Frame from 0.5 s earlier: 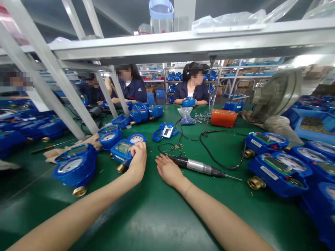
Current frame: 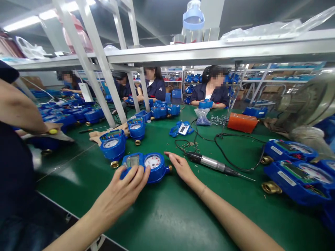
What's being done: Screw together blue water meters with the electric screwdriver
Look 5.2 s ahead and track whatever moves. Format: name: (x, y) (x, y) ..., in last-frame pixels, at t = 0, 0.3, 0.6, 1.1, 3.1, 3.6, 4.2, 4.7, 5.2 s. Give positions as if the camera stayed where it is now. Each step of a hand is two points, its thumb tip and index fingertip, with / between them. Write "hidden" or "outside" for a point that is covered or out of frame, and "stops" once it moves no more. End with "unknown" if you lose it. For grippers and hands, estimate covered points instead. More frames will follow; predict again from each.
blue water meter with LCD cover: (144, 168) (140, 174) (147, 177) (176, 177) (176, 177) (176, 177) (176, 177) (177, 181) (180, 182)
black and silver electric screwdriver: (211, 163) (211, 163) (211, 163) (208, 161) (207, 160) (209, 162) (224, 145) (226, 123) (213, 123)
left hand: (134, 183)/(151, 172) (127, 187)/(104, 169) (142, 169)/(133, 157) (172, 166)/(175, 152) unknown
right hand: (170, 156)/(164, 153) (159, 167)/(153, 159) (162, 184)/(160, 170) (212, 165)/(210, 156) (205, 163)/(206, 156) (205, 163)/(205, 156) (216, 147)/(218, 143) (216, 118)/(217, 116) (201, 122)/(207, 118)

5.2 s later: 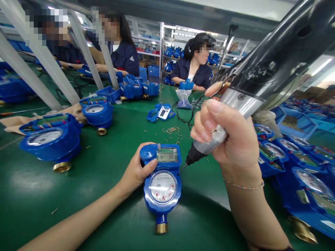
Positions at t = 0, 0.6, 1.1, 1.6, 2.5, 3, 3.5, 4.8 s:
blue water meter with LCD cover: (163, 180) (162, 180) (162, 175) (161, 173) (162, 181) (158, 182) (159, 188) hidden
black and silver electric screwdriver: (238, 103) (196, 129) (195, 133) (204, 126) hidden hidden (140, 132) (136, 135)
left hand: (158, 157)/(155, 146) (157, 158)/(154, 147) (157, 158)/(156, 147) (157, 158)/(155, 147) (152, 155)/(154, 148) (146, 150)/(155, 148) (146, 153)/(157, 148) unknown
right hand: (205, 102)/(213, 96) (161, 140)/(167, 126) (166, 132)/(171, 124) unknown

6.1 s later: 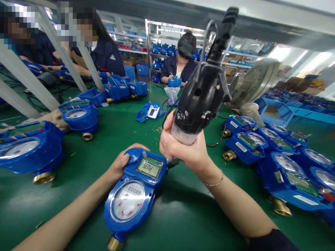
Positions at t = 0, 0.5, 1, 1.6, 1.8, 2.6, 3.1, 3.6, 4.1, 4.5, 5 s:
blue water meter with LCD cover: (135, 191) (137, 191) (143, 192) (151, 185) (151, 181) (151, 185) (149, 188) (129, 163) (129, 162) (125, 162) (137, 150)
black and silver electric screwdriver: (189, 125) (194, 122) (200, 110) (188, 100) (183, 101) (180, 108) (193, 94) (172, 132) (184, 146) (191, 148) (191, 148)
left hand: (130, 155)/(146, 151) (131, 155)/(147, 152) (142, 176)/(153, 153) (156, 175)/(151, 152) (154, 174)/(150, 152) (154, 174)/(150, 154) (153, 175)/(149, 151) (122, 143)/(132, 138) (121, 141)/(131, 141) (123, 139)/(132, 141) (92, 145)/(96, 146)
right hand: (157, 142)/(167, 129) (162, 134)/(173, 130) (171, 118)/(177, 109) (139, 105)/(146, 91) (136, 106)/(144, 94) (133, 112)/(145, 105) (151, 92)/(160, 83) (173, 141)/(174, 133) (170, 151)/(170, 131) (142, 165)/(117, 153) (138, 153)/(141, 135)

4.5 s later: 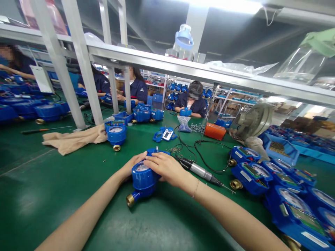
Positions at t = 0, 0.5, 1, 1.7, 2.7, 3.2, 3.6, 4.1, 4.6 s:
blue water meter with LCD cover: (147, 173) (157, 164) (153, 181) (156, 183) (152, 187) (154, 180) (152, 183) stops
black and silver electric screwdriver: (200, 172) (200, 172) (200, 172) (200, 172) (200, 172) (198, 166) (211, 148) (190, 129) (181, 132)
left hand: (149, 153)/(152, 156) (126, 155)/(126, 156) (157, 161)/(156, 151) (164, 160)/(161, 156) (166, 169)/(169, 164) (165, 164)/(167, 159) (161, 160)/(165, 156) stops
right hand: (159, 178)/(145, 163) (158, 166)/(161, 152) (158, 165)/(160, 170) (165, 199)/(171, 184) (169, 200)/(172, 177) (197, 172)/(194, 159) (201, 142)/(203, 141) (178, 129)/(182, 127) (169, 135)/(172, 134)

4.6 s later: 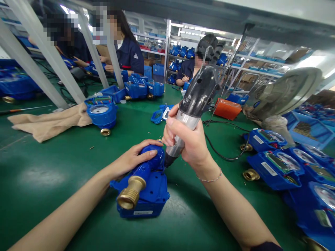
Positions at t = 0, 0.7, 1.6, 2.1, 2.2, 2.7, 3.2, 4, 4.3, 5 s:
black and silver electric screwdriver: (188, 119) (180, 133) (180, 133) (184, 134) (184, 133) (208, 127) (237, 155) (200, 166) (205, 168) (203, 162)
right hand: (165, 122)/(171, 118) (161, 135)/(168, 132) (164, 137)/(168, 133) (167, 138)/(172, 136) (167, 138)/(172, 136) (184, 134)/(187, 122) (198, 156)/(203, 140) (174, 172)/(182, 165) (180, 171)/(186, 159) (180, 174)/(186, 166)

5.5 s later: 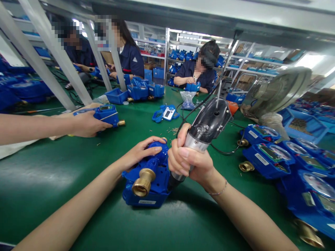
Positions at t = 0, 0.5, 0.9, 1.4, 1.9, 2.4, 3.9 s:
blue water meter with LCD cover: (148, 178) (158, 183) (159, 188) (160, 178) (154, 182) (149, 180) (150, 180)
black and silver electric screwdriver: (198, 142) (244, 116) (250, 118) (243, 112) hidden (121, 119) (130, 115)
left hand: (162, 148)/(165, 143) (157, 148)/(154, 144) (155, 190)/(166, 166) (176, 165)/(167, 153) (145, 174)/(160, 155) (134, 177)/(147, 161) (132, 182)/(150, 158)
right hand: (180, 151)/(185, 145) (220, 121)/(225, 112) (222, 119)/(229, 112) (218, 113)/(228, 107) unknown

